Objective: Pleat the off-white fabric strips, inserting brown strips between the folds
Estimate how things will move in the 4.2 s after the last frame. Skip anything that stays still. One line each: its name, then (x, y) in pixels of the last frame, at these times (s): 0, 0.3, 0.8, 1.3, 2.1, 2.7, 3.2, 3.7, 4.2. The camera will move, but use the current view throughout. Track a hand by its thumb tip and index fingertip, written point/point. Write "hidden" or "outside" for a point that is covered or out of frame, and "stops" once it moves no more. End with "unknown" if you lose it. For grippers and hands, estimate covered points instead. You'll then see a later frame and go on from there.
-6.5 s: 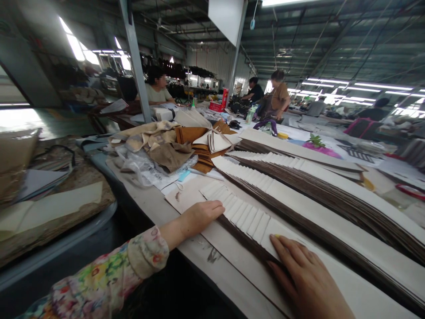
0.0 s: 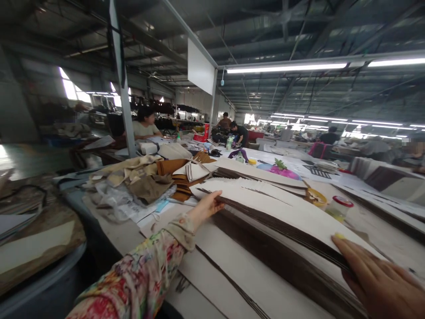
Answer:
thick stack of off-white fabric strips: (292, 221) (284, 214) (268, 217) stops
thin stack of off-white fabric strips: (272, 291) (272, 291) (272, 291) (269, 298) (287, 315) (284, 307) (284, 306) (282, 306) (280, 303)
left hand: (222, 191)/(224, 193) (214, 189)/(216, 191) (198, 203)/(198, 205) (204, 246)/(208, 242) (211, 259)/(216, 254) (210, 258)/(214, 253) (199, 247)/(207, 233) (202, 255)/(210, 238) (196, 251)/(205, 235)

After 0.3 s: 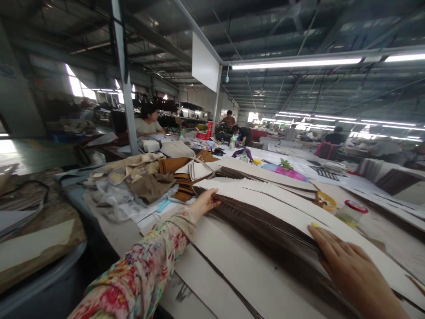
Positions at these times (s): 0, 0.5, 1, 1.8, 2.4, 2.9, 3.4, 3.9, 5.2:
thick stack of off-white fabric strips: (292, 218) (276, 222) stops
thin stack of off-white fabric strips: (269, 289) (269, 289) (278, 312) outside outside outside outside outside outside
left hand: (218, 190)/(220, 191) (201, 203)/(200, 205) (207, 250)/(211, 246) (214, 265)/(219, 259) (213, 264)/(218, 258) (202, 252)/(210, 236) (205, 260)/(214, 242) (199, 255)/(208, 238) (195, 262)/(203, 246)
right hand: (324, 255)/(308, 231) (287, 270)/(283, 243) outside/(270, 293) (242, 297)/(238, 260) (235, 317)/(231, 273) (236, 315)/(230, 274) (247, 303)/(229, 277) (230, 300)/(224, 275) (242, 298)/(224, 276)

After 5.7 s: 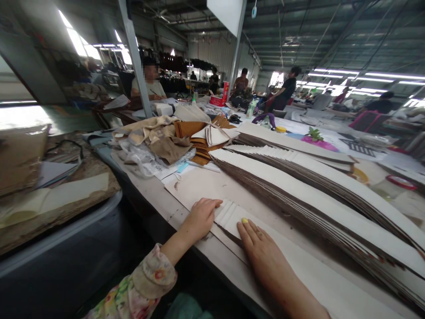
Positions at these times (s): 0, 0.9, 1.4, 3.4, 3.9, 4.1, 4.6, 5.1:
thin stack of off-white fabric strips: (303, 269) (297, 270) (338, 302) (305, 189) (300, 187) (300, 187) (312, 193) (310, 191)
left hand: (214, 211)/(223, 205) (278, 239)/(270, 227) (287, 236)/(275, 235) (288, 196)/(284, 178) (289, 192)/(281, 178) (290, 193)/(281, 178) (288, 191)/(282, 177) (285, 187)/(285, 176)
right hand: (248, 243)/(237, 227) (290, 253)/(294, 249) (299, 261)/(296, 245) unknown

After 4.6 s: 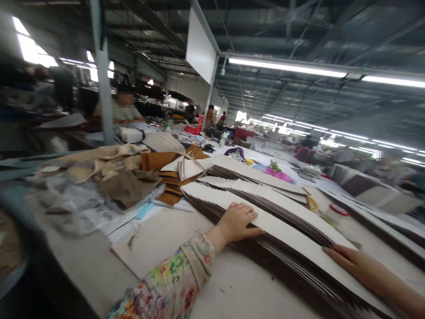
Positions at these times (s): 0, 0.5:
right hand: (326, 253)/(325, 260) (341, 274)/(327, 254)

